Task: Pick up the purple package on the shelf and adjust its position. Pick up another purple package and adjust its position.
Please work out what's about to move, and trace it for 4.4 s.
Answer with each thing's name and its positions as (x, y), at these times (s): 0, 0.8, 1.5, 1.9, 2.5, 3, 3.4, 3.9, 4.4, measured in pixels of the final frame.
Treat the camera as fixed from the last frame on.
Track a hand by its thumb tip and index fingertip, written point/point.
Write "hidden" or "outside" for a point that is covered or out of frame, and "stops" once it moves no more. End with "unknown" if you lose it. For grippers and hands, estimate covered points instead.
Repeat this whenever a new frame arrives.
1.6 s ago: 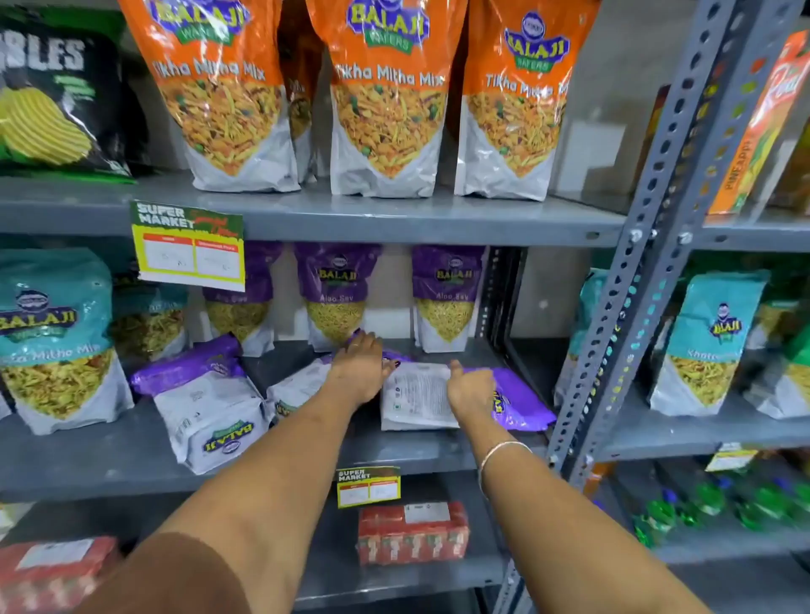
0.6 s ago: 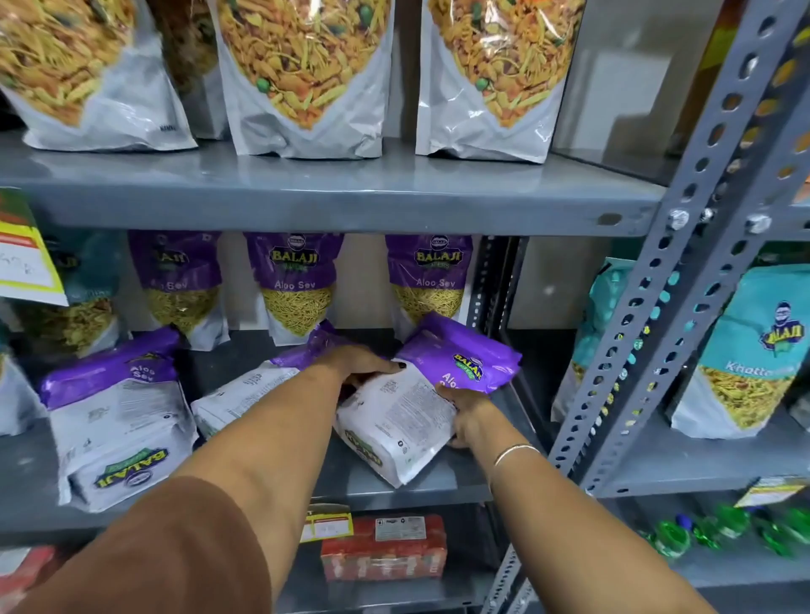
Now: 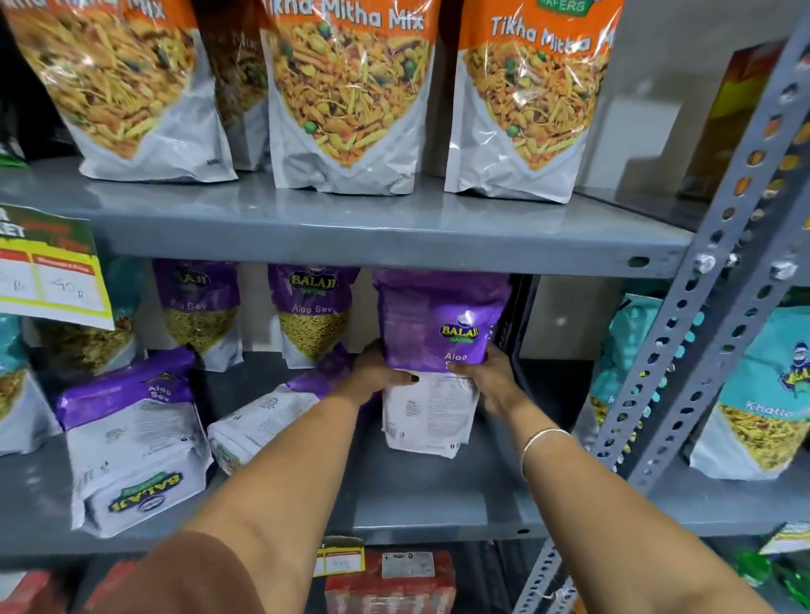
purple Balaji Aloo Sev packet: (434, 358) (437, 376) (454, 359) (452, 360) (467, 382) (497, 402) (503, 398) stops
purple Balaji Aloo Sev packet: (278, 413) (278, 413) (278, 413) (278, 413) (278, 413) (278, 413) (291, 406) (319, 426) (334, 365)
left hand: (418, 386)/(401, 354) (405, 395)/(412, 382) (429, 395)/(414, 359) (429, 393)/(416, 364) (443, 417)/(426, 381) (474, 449)/(450, 415) (366, 405)/(356, 401) (275, 403)/(270, 410) (281, 406)/(284, 384)
right hand: (447, 375)/(454, 352) (430, 414)/(448, 379) (482, 380)/(484, 371) (453, 401)/(471, 360) (464, 423)/(476, 394) (494, 443)/(493, 429) (416, 462)/(443, 491) (307, 410)/(307, 427) (315, 401)/(324, 378)

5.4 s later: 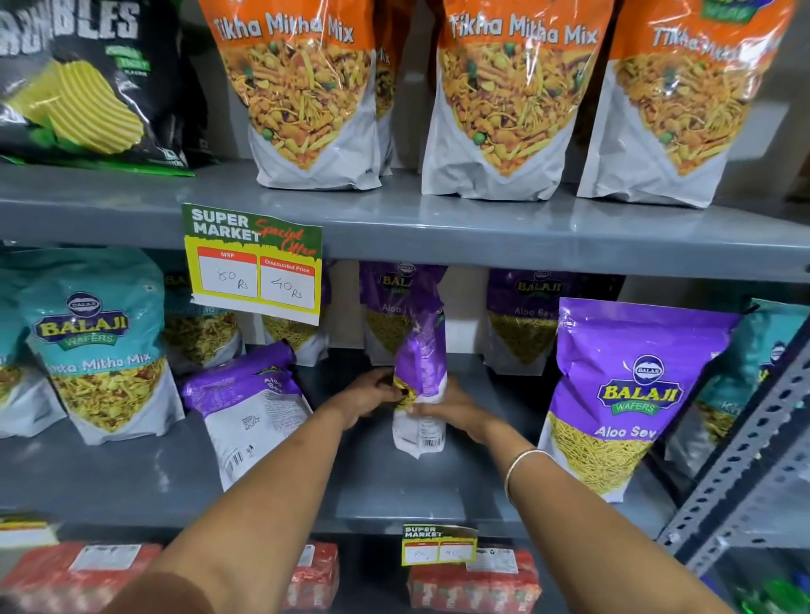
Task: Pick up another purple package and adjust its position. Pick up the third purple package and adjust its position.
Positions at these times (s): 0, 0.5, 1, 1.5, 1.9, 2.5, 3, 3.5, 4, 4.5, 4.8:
purple Balaji Aloo Sev packet: (421, 373) (433, 359) (438, 357) (439, 362) (459, 390) (467, 399) (475, 397) stops
purple Balaji Aloo Sev packet: (249, 410) (249, 410) (249, 410) (249, 410) (249, 410) (249, 410) (272, 424) (279, 426) (289, 368) (297, 363) (302, 360)
left hand: (404, 395)/(400, 373) (425, 399)/(397, 358) (421, 395)/(396, 354) (420, 403)/(409, 369) (442, 434)/(423, 394) (431, 432)/(399, 405) (240, 397)/(224, 409) (245, 418)/(236, 438) (251, 397)/(257, 372) (246, 418)/(266, 380) (256, 406)/(269, 382)
right hand: (411, 416)/(416, 384) (466, 400)/(453, 370) (461, 402)/(457, 375) (439, 400)/(452, 367) (464, 426)/(483, 390) (473, 465)/(499, 483) (339, 425)/(362, 431) (280, 418)/(307, 423) (282, 413)/(299, 402) (304, 410)/(315, 401) (256, 412)/(274, 391)

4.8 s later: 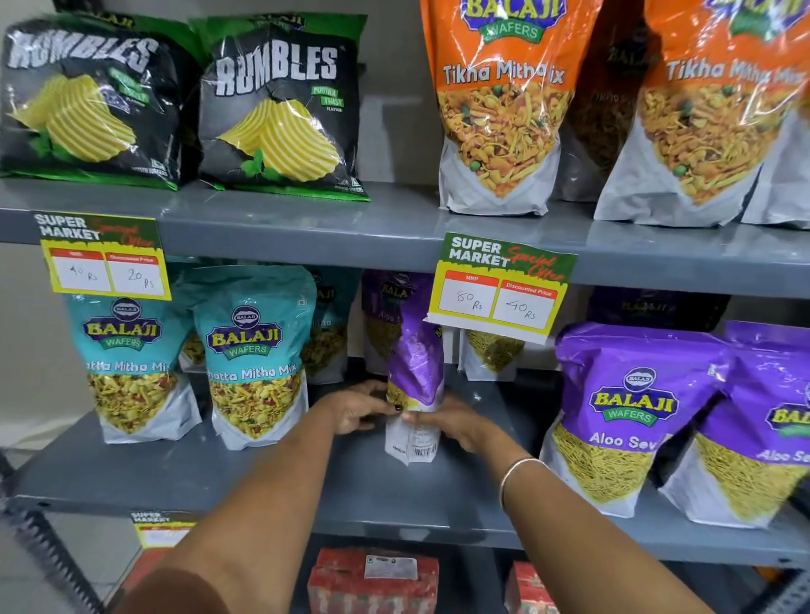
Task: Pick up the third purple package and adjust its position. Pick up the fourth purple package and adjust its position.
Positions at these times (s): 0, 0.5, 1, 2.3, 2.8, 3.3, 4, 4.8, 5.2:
purple Balaji Aloo Sev packet: (629, 417) (629, 417) (629, 417) (629, 417) (629, 417) (629, 417) (618, 419) (564, 414) (566, 413)
purple Balaji Aloo Sev packet: (415, 373) (423, 371) (428, 367) (456, 405) (455, 407) (398, 396) (382, 397) stops
left hand: (397, 418)/(399, 395) (400, 403)/(385, 381) (411, 402)/(389, 372) (450, 473)/(407, 435) (432, 473)/(409, 428) (371, 461)/(357, 422) (551, 481)/(513, 452) (549, 465)/(501, 428) (539, 471)/(496, 436)
right hand: (401, 424)/(405, 404) (449, 419)/(445, 395) (469, 409)/(459, 384) (478, 476)/(509, 422) (453, 487)/(479, 437) (390, 473)/(426, 430) (617, 507)/(642, 471) (565, 478)/(575, 442) (566, 497)/(568, 469)

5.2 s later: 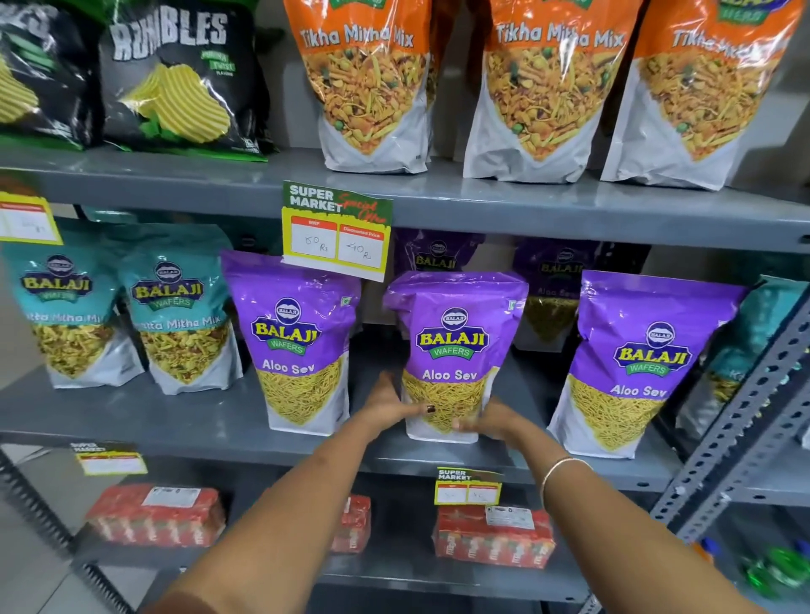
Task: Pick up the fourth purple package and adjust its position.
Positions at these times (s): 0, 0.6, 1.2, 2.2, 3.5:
purple Balaji Aloo Sev packet: (639, 365) (639, 365) (639, 365) (639, 365) (622, 367)
purple Balaji Aloo Sev packet: (452, 356) (456, 356) (456, 356) (447, 357) (427, 355)
left hand: (429, 407)/(401, 381) (287, 404)/(261, 371) (274, 401)/(249, 370) (434, 404)/(410, 368) (589, 419)/(546, 388)
right hand: (451, 429)/(464, 410) (302, 410)/(338, 380) (289, 403)/(329, 374) (457, 409)/(472, 377) (625, 433)/(661, 406)

